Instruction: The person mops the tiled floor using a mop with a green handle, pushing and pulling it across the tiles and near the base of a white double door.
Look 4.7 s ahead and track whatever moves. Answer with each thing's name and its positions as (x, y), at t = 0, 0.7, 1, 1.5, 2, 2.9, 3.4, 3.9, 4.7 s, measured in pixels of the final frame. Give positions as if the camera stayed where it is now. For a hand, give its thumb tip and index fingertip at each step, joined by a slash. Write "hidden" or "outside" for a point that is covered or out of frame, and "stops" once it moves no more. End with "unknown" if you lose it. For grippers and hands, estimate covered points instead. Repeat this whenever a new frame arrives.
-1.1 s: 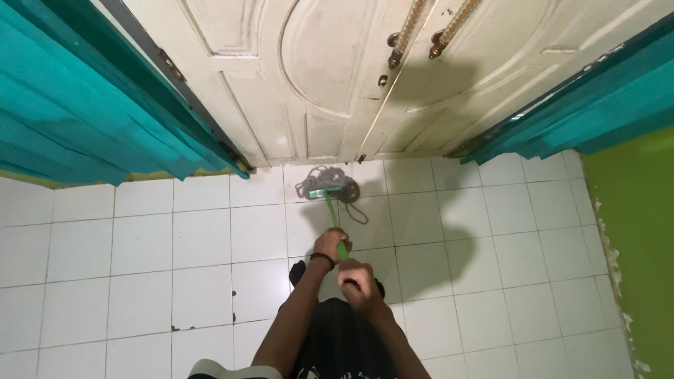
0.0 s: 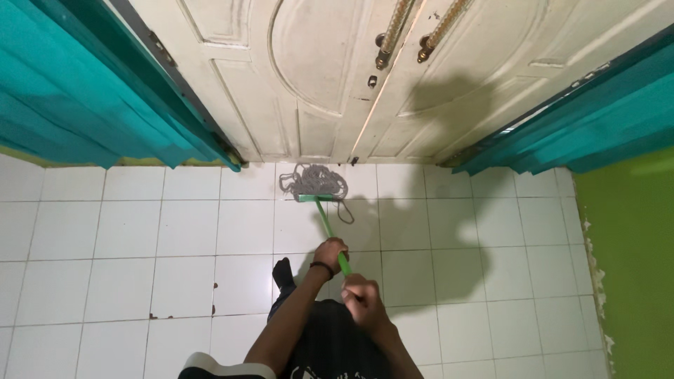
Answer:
green-handled string mop: (324, 219) (334, 242) (338, 230) (384, 259) (420, 255) (407, 235) (449, 257) (435, 232) (468, 231)
left hand: (345, 258)/(344, 258) (357, 271)/(354, 268) (354, 266)/(349, 265) (396, 297)/(394, 295) (415, 294)/(414, 293) (415, 274)/(412, 273) (433, 290)/(434, 289) (431, 271)/(426, 267) (459, 272)/(453, 269)
right hand: (343, 294)/(350, 297) (351, 284)/(367, 295) (339, 296)/(357, 301) (411, 309)/(412, 324) (426, 322)/(429, 332) (445, 311)/(447, 316) (450, 319)/(455, 323) (444, 309)/(449, 310) (485, 323)/(487, 326)

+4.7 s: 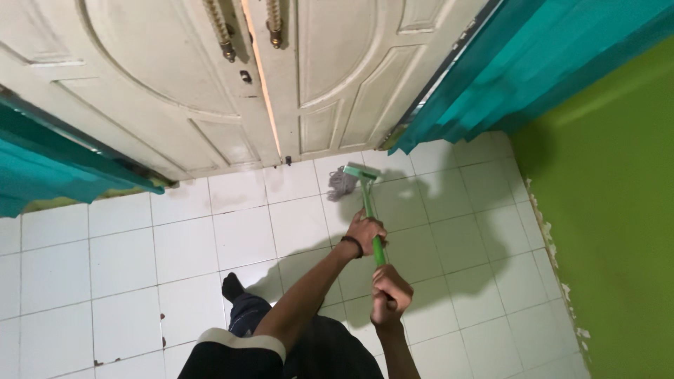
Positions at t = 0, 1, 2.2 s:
green-handled string mop: (368, 205) (341, 203) (287, 204)
left hand: (382, 247)/(376, 245) (362, 246)/(358, 245) (316, 238)/(316, 238)
right hand: (378, 291)/(379, 294) (373, 287)/(376, 288) (317, 269)/(321, 266)

